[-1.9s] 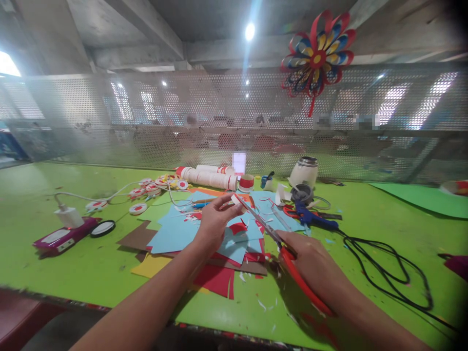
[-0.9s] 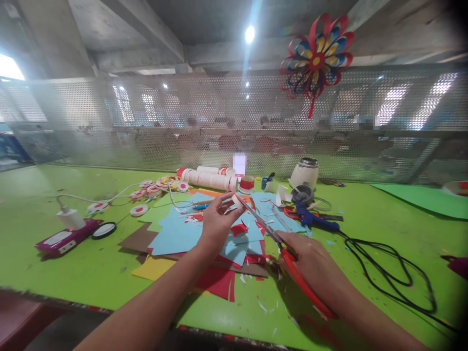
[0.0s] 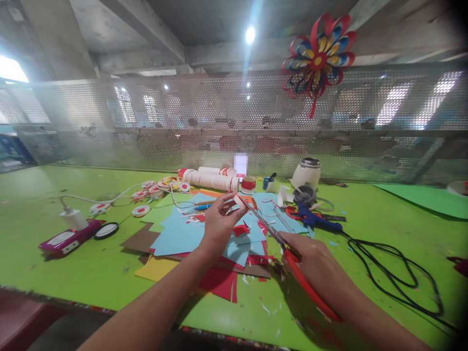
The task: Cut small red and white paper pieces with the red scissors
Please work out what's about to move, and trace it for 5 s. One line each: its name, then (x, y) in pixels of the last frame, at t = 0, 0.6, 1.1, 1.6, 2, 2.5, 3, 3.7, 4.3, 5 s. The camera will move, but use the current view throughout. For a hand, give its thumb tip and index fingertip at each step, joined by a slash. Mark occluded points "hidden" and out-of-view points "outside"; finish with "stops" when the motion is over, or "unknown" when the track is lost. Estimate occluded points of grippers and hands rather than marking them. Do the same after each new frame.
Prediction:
red and yellow scissors: (287, 251) (287, 250) (286, 249) (285, 248) (289, 238) (285, 239) (282, 239) (283, 242) (286, 230) (284, 234)
small round red and white paper piece: (239, 201) (240, 201) (240, 202) (241, 202) (247, 202) (241, 201) (237, 198) (250, 208) (243, 203) (229, 200)
left hand: (247, 208)/(238, 195) (249, 210)/(240, 195) (249, 211)/(241, 196) (249, 211)/(241, 196) (247, 209)/(240, 191) (233, 197)/(238, 195) (232, 197)/(234, 188) (255, 225)/(244, 184) (248, 215)/(245, 194) (224, 194)/(234, 194)
right hand: (286, 250)/(270, 242) (285, 252)/(271, 237) (287, 250)/(272, 237) (280, 250)/(273, 245) (291, 242)/(282, 232) (284, 242)/(285, 237) (280, 246)/(285, 244) (279, 247)/(281, 237) (282, 236)/(278, 223) (282, 243)/(273, 231)

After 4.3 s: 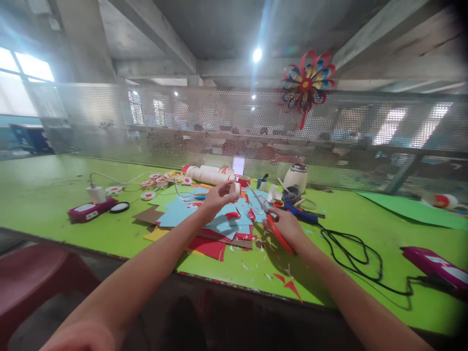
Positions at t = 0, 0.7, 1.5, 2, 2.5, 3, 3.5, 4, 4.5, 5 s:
red and yellow scissors: (269, 216) (266, 217) (253, 217) (241, 214) (249, 218) (253, 223) stops
small round red and white paper piece: (235, 189) (224, 185) (218, 184) (214, 183) (220, 186) stops
left hand: (238, 198)/(237, 183) (220, 180)/(228, 182) (217, 177)/(226, 178) (214, 175)/(221, 178) (217, 180)/(226, 177) (219, 183)/(225, 177) stops
right hand: (265, 220)/(264, 212) (263, 223)/(258, 216) (243, 217)/(247, 228) (236, 212)/(233, 226) (247, 212)/(238, 224) (241, 221)/(242, 224) (238, 223)/(241, 224) (239, 222)/(241, 225) stops

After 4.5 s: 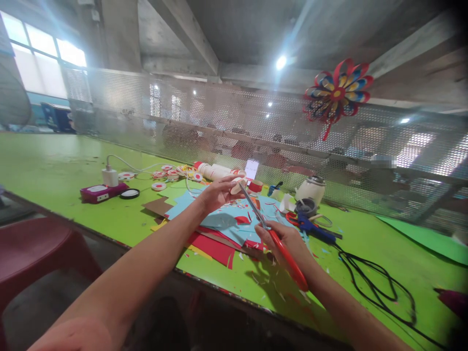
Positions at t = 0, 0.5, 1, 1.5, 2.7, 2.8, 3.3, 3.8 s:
right hand: (256, 227)/(255, 233) (255, 228)/(255, 234) (255, 229)/(254, 232) (255, 229)/(254, 234) (256, 231)/(255, 239) (257, 231)/(257, 242) (256, 230)/(255, 235) (256, 232)/(256, 238)

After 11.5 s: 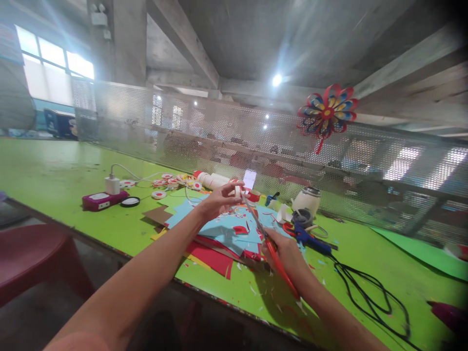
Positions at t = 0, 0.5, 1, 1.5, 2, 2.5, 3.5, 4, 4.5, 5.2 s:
small round red and white paper piece: (238, 192) (238, 193) (239, 193) (239, 194) (240, 195) (240, 195) (228, 198) stops
left hand: (241, 201)/(245, 184) (242, 203)/(245, 188) (243, 203)/(246, 188) (244, 204)/(246, 190) (245, 204)/(247, 190) (245, 203)/(246, 189) (230, 186)/(234, 195) (231, 189)/(233, 196) stops
right hand: (267, 245)/(257, 236) (266, 245)/(257, 237) (267, 246)/(258, 235) (267, 246)/(258, 236) (267, 246)/(258, 234) (266, 245)/(259, 235) (264, 254)/(264, 268) (261, 251)/(250, 251) (261, 249)/(250, 250) (259, 247)/(275, 274)

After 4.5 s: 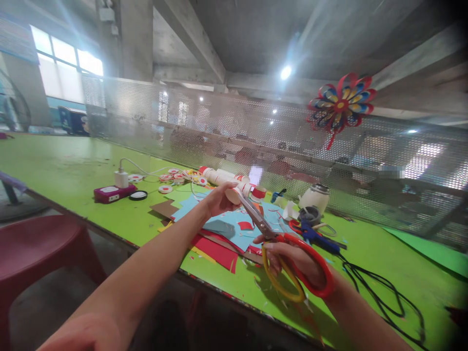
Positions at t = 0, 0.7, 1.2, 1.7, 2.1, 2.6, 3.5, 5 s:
red and yellow scissors: (272, 240) (271, 239) (272, 239) (273, 238) (273, 240) (271, 240) (268, 245) (277, 230)
small round red and white paper piece: (233, 196) (234, 196) (234, 197) (234, 197) (234, 198) (234, 198) (234, 196) (245, 186)
left hand: (237, 185)/(239, 193) (239, 186)/(240, 193) (238, 187)/(240, 194) (239, 187)/(241, 194) (239, 189)/(241, 198) (239, 188)/(241, 196) (237, 186)/(239, 194) (247, 194)/(250, 181)
right hand: (267, 245)/(256, 246) (265, 243)/(281, 270) (264, 241)/(269, 260) (265, 241)/(284, 269) (268, 245)/(262, 244) (268, 246)/(264, 252) (263, 251)/(267, 263) (274, 238)/(265, 236)

